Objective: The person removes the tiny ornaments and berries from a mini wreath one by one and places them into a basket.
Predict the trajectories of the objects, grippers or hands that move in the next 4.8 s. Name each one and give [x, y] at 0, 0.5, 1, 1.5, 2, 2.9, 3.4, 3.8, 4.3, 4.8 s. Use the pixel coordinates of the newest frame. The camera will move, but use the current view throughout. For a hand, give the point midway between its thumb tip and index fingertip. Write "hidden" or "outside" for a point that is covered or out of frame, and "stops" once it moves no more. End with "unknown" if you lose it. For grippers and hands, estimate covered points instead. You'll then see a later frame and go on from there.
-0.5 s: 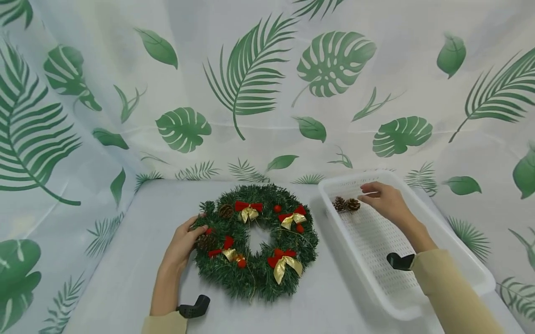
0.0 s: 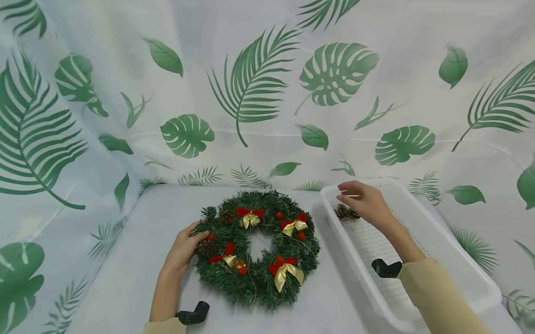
small brown pine cone: [228, 217] [228, 217] [228, 217] [228, 217] [228, 217] [230, 216] [228, 217] [229, 217] [229, 213] [232, 207]
right hand: [347, 192] [327, 192] [307, 193] [275, 199] [254, 207] [236, 215] [233, 217] [234, 217] [233, 214] [235, 207]

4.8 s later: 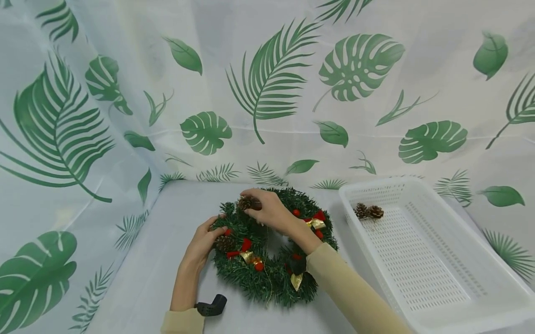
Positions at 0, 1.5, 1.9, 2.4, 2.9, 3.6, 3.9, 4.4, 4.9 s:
small brown pine cone: [248, 203] [272, 198] [281, 196] [292, 195] [297, 192] [313, 190] [326, 189] [347, 191] [365, 196]
right hand: [251, 204] [276, 198] [285, 197] [295, 196] [303, 193] [321, 191] [333, 189] [354, 191] [372, 195]

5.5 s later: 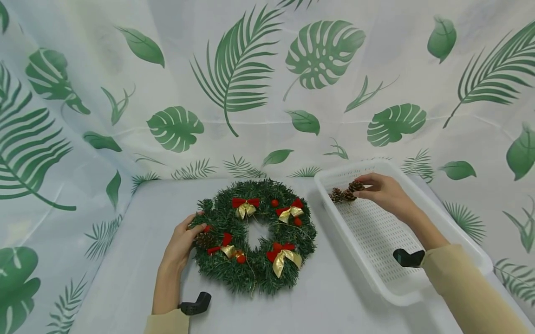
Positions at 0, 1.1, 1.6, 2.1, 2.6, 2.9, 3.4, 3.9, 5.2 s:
small brown pine cone: [356, 188] [368, 197] [366, 196] [364, 193] stops
right hand: [361, 186] [373, 197] [372, 196] [370, 192] [370, 190] [370, 189] [369, 188] [376, 189] [353, 183]

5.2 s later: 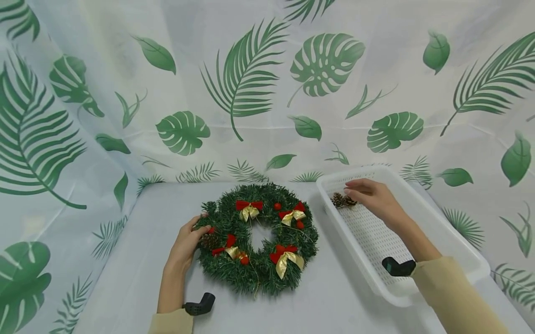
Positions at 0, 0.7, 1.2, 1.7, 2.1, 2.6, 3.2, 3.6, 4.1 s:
right hand: [354, 187] [335, 192] [324, 197] [308, 205] [290, 213] [264, 223] [235, 237] [222, 241] [216, 241]

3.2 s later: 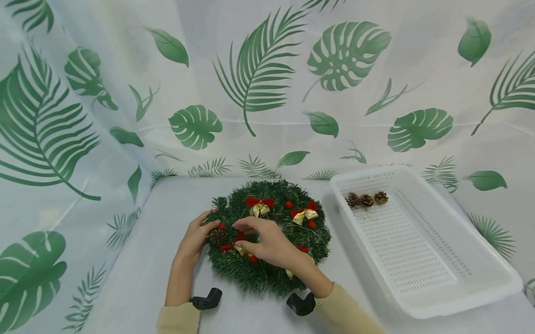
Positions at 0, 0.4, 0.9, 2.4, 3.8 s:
small brown pine cone: [218, 238] [218, 238] [219, 239] [221, 235] [244, 223]
right hand: [244, 235] [231, 239] [225, 238] [225, 232] [245, 222]

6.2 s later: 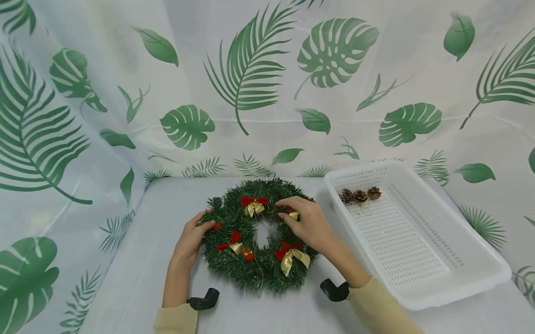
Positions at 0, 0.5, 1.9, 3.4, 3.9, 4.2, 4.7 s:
small brown pine cone: [282, 212] [306, 207] [362, 188] [384, 193] [388, 196] [389, 195] [387, 191]
right hand: [286, 210] [309, 205] [372, 184] [394, 187] [398, 189] [400, 190] [397, 185]

